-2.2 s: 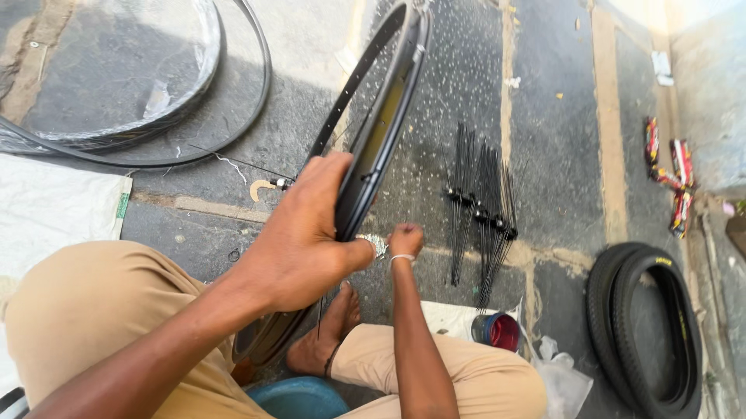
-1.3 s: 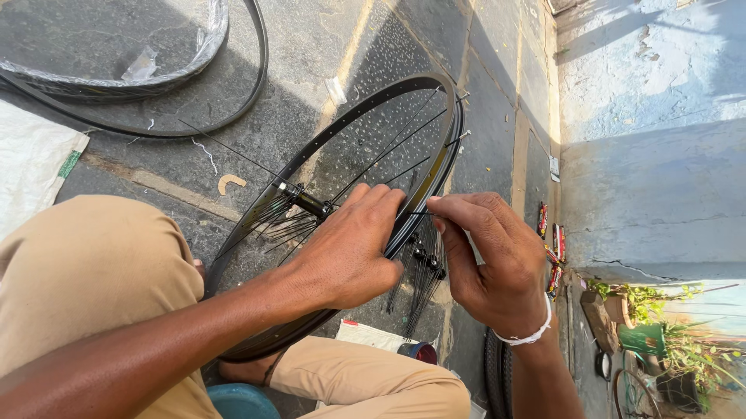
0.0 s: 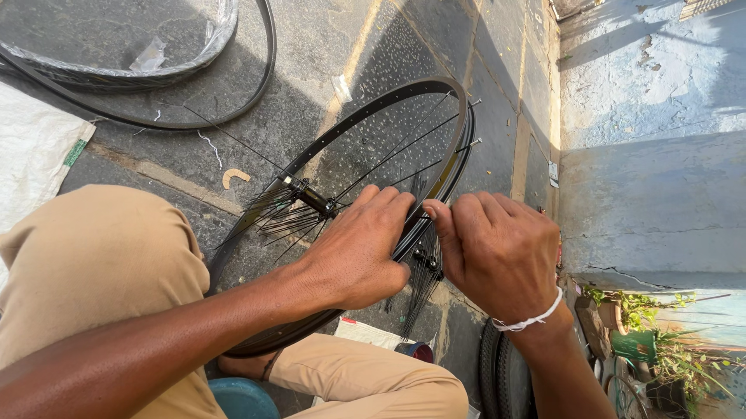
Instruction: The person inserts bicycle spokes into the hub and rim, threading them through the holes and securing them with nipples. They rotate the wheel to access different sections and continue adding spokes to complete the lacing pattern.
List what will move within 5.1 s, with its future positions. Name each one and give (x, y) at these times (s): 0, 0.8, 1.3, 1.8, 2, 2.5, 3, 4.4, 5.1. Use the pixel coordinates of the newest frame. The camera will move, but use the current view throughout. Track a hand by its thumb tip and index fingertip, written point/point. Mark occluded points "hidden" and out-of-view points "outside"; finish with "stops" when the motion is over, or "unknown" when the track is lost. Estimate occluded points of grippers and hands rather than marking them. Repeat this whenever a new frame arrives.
black bicycle wheel rim with hub and spokes: (340, 213) (342, 214) (344, 216) (356, 201) (379, 195) (380, 170) (374, 153) (375, 156) (374, 176)
silver spoke nipple: hidden hidden hidden (410, 186) (423, 165) (414, 122) (405, 82) (410, 89) (417, 115)
left hand: (391, 266)/(401, 228) (389, 266)/(397, 228) (391, 266)/(398, 231) (391, 237)/(386, 171) (400, 239)/(412, 151) (360, 221)/(353, 169) (355, 205)/(339, 163) (363, 206)/(341, 163) (365, 227)/(355, 181)
right hand: (430, 210)/(463, 228) (430, 199)/(460, 219) (438, 216)/(448, 212) (341, 231)/(336, 230) (263, 221)/(260, 222) (300, 198)/(301, 177) (286, 161)/(293, 173) (298, 186)/(306, 191) (348, 194)/(333, 191)

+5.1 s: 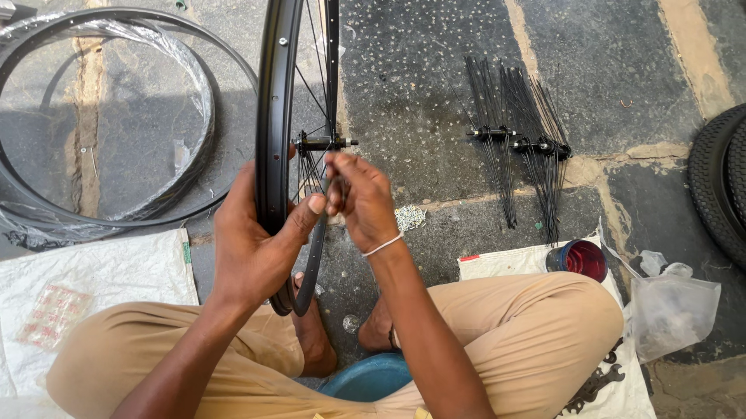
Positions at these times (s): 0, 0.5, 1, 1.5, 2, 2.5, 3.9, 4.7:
black bicycle wheel rim with hub and spokes: (300, 142) (298, 140) (299, 170) (295, 155) (289, 155) (274, 162) (278, 171) (285, 164)
silver spoke nipple: (283, 41) (303, 50) (297, 40) (291, 30) (284, 18) (281, 20) (295, 23) (299, 22)
silver spoke nipple: hidden hidden hidden hidden hidden (289, 149) hidden (337, 138)
left hand: (323, 200)/(292, 159) (341, 211)/(318, 164) (333, 215)/(312, 174) (338, 209)/(315, 172) (346, 191)/(318, 150) (346, 194)/(315, 155) (357, 199)/(326, 152) (353, 198)/(328, 154)
right hand: (339, 159)/(326, 165) (316, 171)/(306, 160) (433, 173)/(430, 172) (421, 216)/(427, 212) (401, 109)/(394, 100) (307, 149)/(271, 134) (296, 161)/(332, 145) (300, 121)/(369, 104)

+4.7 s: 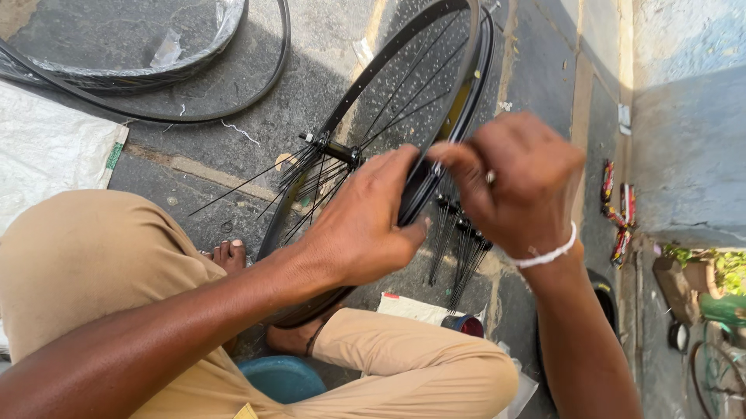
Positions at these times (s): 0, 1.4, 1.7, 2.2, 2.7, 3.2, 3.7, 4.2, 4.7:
black bicycle wheel rim with hub and spokes: (373, 161) (402, 143) (396, 146) (374, 149) (366, 149) (371, 146) (386, 147) (393, 154) (416, 171)
silver spoke nipple: (477, 73) (455, 56) (460, 65) (487, 76) (493, 76) (490, 73) (476, 79) (433, 93) (425, 93)
left hand: (420, 222)/(417, 175) (407, 214)/(410, 157) (405, 219)/(407, 167) (425, 230)/(430, 162) (430, 231)/(435, 166) (423, 229)/(434, 173) (413, 190)/(396, 177) (356, 171)/(363, 129) (367, 171)/(355, 131)
right hand: (439, 146)/(484, 164) (370, 195)/(374, 198) (407, 167)/(409, 159) (448, 170)/(448, 144) (448, 178)/(447, 143) (436, 182)/(443, 166) (450, 150)/(450, 159) (344, 175)/(315, 152) (329, 186)/(321, 156)

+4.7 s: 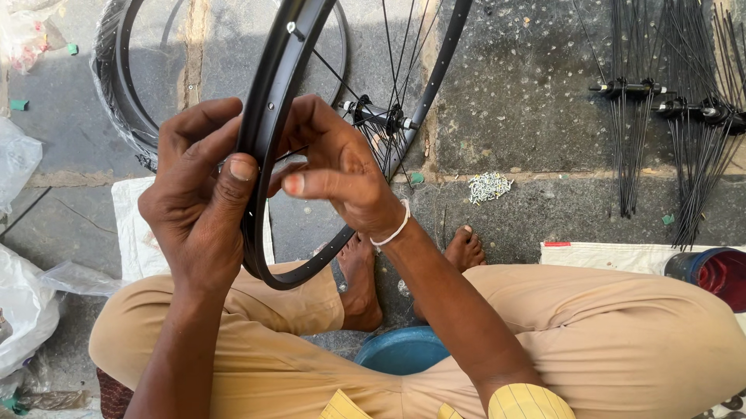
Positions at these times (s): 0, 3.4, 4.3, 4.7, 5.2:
black bicycle wheel rim with hub and spokes: (356, 116) hidden (325, 155) (323, 158) (316, 162)
small round metal spoke wrench: hidden hidden (263, 208) (234, 230) (239, 221)
silver spoke nipple: (291, 27) hidden (226, 106) (213, 108) (206, 99)
right hand: (282, 176)/(266, 152) (690, 347)/(690, 352) (254, 241)/(261, 197) (259, 248)/(241, 216) (244, 253)/(229, 215)

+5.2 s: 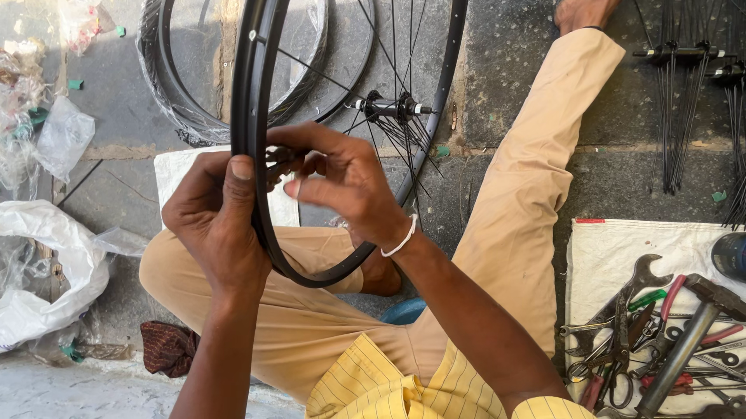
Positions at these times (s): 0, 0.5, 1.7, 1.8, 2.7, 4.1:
black bicycle wheel rim with hub and spokes: (350, 102) (369, 99) (365, 97) (363, 93) (348, 89) outside
small round metal spoke wrench: (277, 156) (294, 144) (298, 155) (295, 148) (605, 235) (601, 255)
silver spoke nipple: (253, 35) (285, 24) (278, 16) (276, 15) hidden hidden
left hand: (241, 157)/(258, 166) (253, 155)/(274, 151) (253, 145)/(271, 140) (255, 147)/(273, 145) (251, 98)/(295, 113) (302, 32)/(316, 21)
right hand: (282, 186)/(269, 150) (287, 170)/(301, 147) (287, 169)/(300, 147) (290, 171)/(303, 152) (596, 226)/(611, 229) (304, 92)/(329, 68)

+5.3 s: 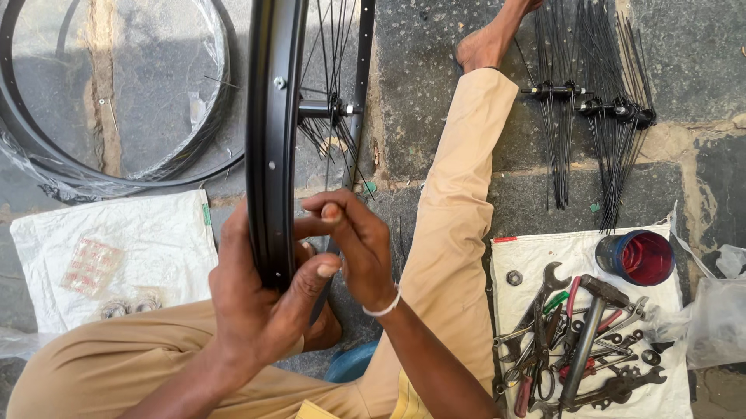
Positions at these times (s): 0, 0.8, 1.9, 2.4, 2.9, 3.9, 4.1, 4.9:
black bicycle wheel rim with hub and spokes: (309, 111) (314, 110) (283, 114) (305, 142) (306, 124) (283, 99) (288, 91) (275, 111)
silver spoke nipple: (280, 83) (268, 35) (221, 35) hidden hidden (302, 1) outside outside
left hand: (330, 255)/(262, 183) (335, 225)/(277, 172) (308, 214)/(255, 163) (341, 216)/(300, 170) (358, 195)/(311, 165) (356, 200)/(322, 170) (365, 202)/(328, 164) (368, 194)/(324, 151)
right hand: (323, 201)/(307, 196) (355, 121)/(364, 128) (325, 128)/(330, 132) (348, 157)/(349, 128) (427, 196)/(434, 191) (434, 110)/(436, 111) (438, 112)/(441, 112) (331, 154)/(307, 94)

